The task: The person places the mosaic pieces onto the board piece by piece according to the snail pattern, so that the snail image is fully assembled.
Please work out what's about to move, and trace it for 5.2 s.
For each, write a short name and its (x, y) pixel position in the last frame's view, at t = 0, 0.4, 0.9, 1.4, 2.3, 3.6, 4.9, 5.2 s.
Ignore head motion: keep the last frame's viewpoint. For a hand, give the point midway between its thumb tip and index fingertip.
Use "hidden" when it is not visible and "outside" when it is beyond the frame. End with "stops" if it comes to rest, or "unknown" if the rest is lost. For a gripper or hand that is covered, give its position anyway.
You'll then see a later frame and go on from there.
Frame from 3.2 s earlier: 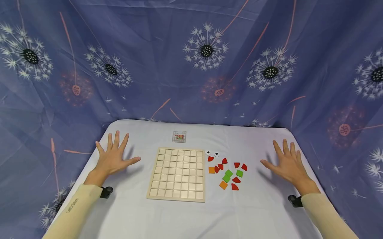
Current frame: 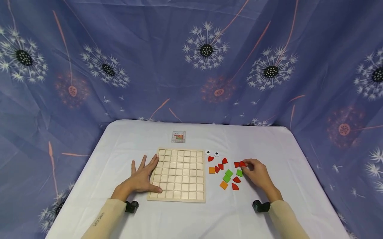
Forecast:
red quarter-circle tile: (243, 164) (235, 160) (217, 160) (200, 163) (193, 166) stops
right hand: (244, 167) (236, 162) (218, 161) (200, 164) (193, 167) (207, 171) (238, 166) (238, 167)

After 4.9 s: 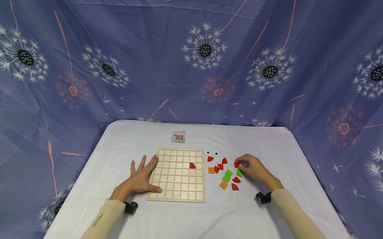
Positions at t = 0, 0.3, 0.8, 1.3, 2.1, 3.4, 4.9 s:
red quarter-circle tile: (236, 165) (236, 165) (236, 165) (224, 167) (201, 170) (194, 167) (193, 167)
right hand: (238, 166) (238, 167) (237, 167) (225, 169) (200, 172) (193, 168) (213, 159)

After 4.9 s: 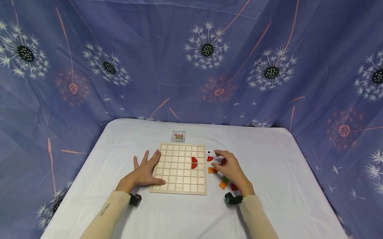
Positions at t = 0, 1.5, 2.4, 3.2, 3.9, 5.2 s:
orange square tile: (211, 170) (209, 167) (190, 160) stops
right hand: (213, 159) (207, 169) (189, 161) (186, 161) (187, 160) (221, 182)

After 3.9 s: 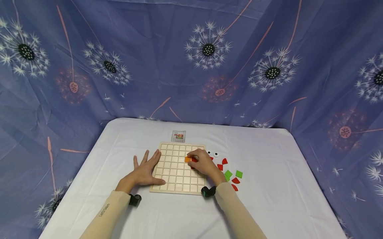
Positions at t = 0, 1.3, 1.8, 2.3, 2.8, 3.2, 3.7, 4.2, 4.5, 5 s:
orange square tile: hidden (223, 185) (222, 185) (217, 182) (207, 174) (196, 168) (191, 167) (188, 166) stops
right hand: (187, 160) (221, 183) (224, 188) (218, 185) (207, 177) (197, 171) (191, 170) (187, 168) stops

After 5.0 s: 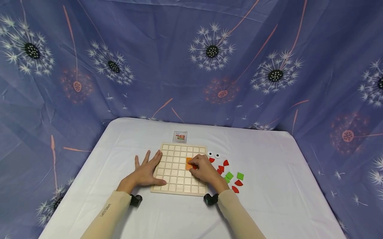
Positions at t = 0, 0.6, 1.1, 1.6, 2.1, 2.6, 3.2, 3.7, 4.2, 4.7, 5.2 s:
red quarter-circle tile: (226, 163) (226, 163) (226, 163) (226, 163) (226, 163) (226, 163) (222, 162) (209, 157) (196, 157) (185, 159) (183, 160)
right hand: (188, 168) (189, 169) (197, 169) (213, 167) (224, 165) (225, 165) (221, 163) (208, 159) (195, 158) (183, 162) (181, 161)

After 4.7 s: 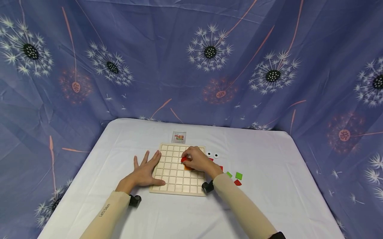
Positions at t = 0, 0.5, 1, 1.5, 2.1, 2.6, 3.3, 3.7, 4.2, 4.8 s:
right hand: (182, 162) (180, 161) (180, 162) (180, 162) (180, 162) (181, 161) (206, 160) (210, 161) (209, 165) (209, 165)

